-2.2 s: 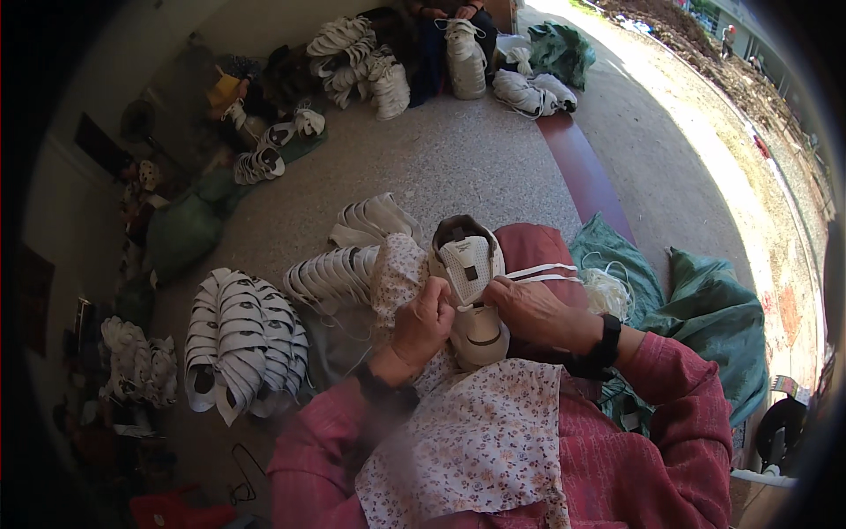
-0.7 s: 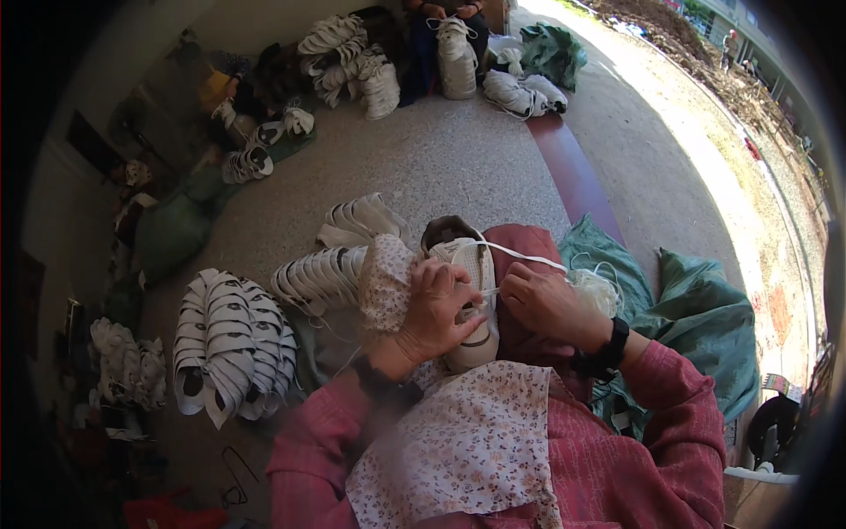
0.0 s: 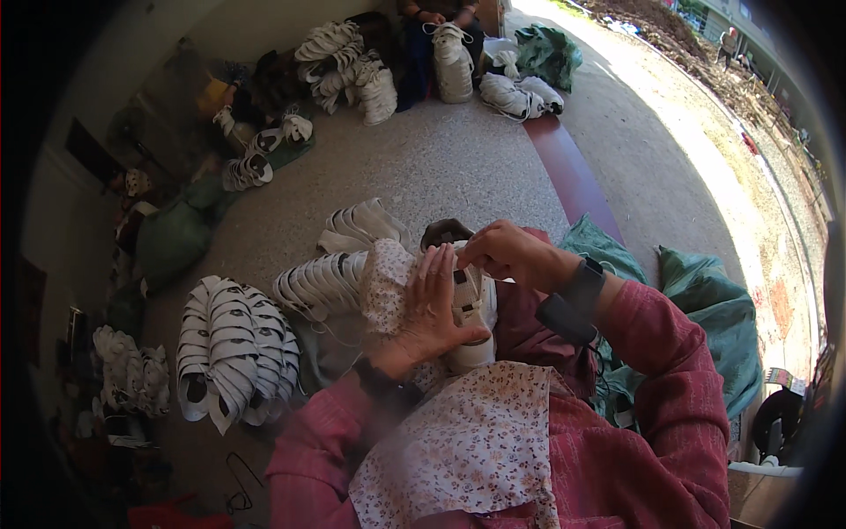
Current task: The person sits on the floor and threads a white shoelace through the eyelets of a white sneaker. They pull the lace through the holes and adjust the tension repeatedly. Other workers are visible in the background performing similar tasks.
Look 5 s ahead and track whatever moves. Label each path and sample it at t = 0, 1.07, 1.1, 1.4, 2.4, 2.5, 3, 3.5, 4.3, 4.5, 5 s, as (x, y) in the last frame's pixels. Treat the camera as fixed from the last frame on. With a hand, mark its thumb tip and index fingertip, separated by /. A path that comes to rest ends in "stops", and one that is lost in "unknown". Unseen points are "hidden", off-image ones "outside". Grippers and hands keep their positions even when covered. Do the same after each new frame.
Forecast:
white shoelace: (465, 264) (451, 190) (459, 168) (441, 235) (475, 293) (446, 292) (516, 274) (514, 275) (462, 309) (463, 308) (482, 299)
left hand: (486, 333)/(450, 247) (342, 40)/(342, 107) (331, 4)/(333, 69) unknown

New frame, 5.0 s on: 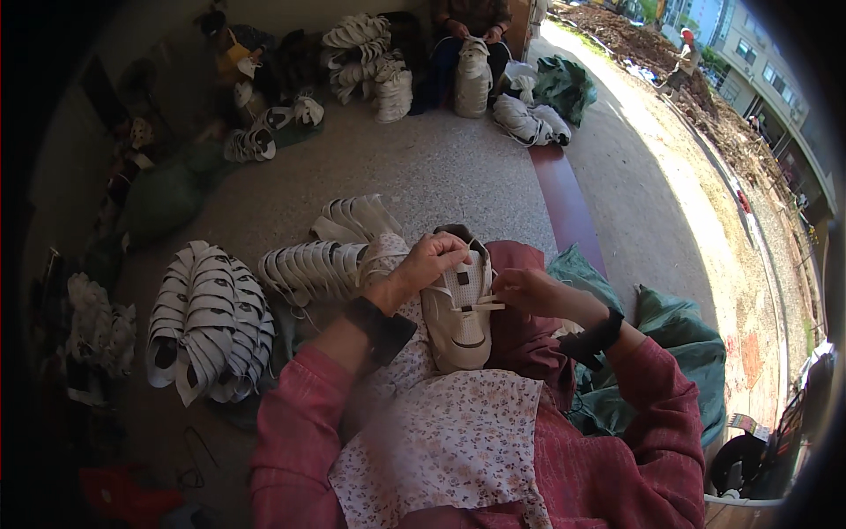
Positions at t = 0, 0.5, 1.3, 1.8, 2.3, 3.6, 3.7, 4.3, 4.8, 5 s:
white shoelace: (478, 304) (450, 289) (444, 296) (447, 298) (438, 286) (498, 296) (501, 295) (532, 319) (546, 314) (546, 313)
white sneaker: (459, 299) (460, 298) (462, 299) (462, 298) (460, 299) (463, 301) (460, 300) (484, 326) stops
left hand: (466, 254)/(469, 260) (441, 309)/(441, 301) (438, 326)/(434, 314) (449, 336)/(446, 318) (441, 317)/(433, 311) (451, 256)/(455, 234) (453, 253)/(452, 238) (408, 74)/(401, 147) (429, 42)/(389, 80) (446, 25)/(408, 74)
right hand: (506, 292)/(504, 294) (475, 292)/(473, 286) (462, 277)/(455, 272) (463, 285)/(457, 280) (454, 287)/(463, 286) (521, 216)/(511, 198) (523, 199)/(511, 190) (574, 99)/(555, 111) (588, 1)/(557, 20) outside/(554, 13)

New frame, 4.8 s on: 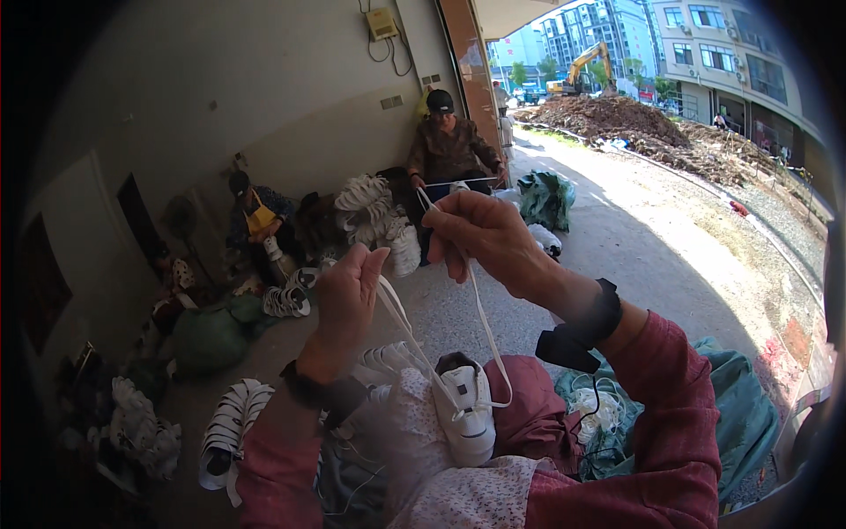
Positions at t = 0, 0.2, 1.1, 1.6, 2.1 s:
white shoelace: (476, 384) (476, 383) (454, 380) (434, 355) (418, 349)
left hand: (383, 251)/(370, 274) (389, 238)/(380, 268) (307, 182)/(334, 200) (277, 161)/(308, 161) (313, 175)/(329, 177)
right hand: (433, 213)/(429, 226) (430, 208)/(426, 223) (403, 188)/(405, 194) (343, 161)/(344, 168) (340, 169)/(335, 173)

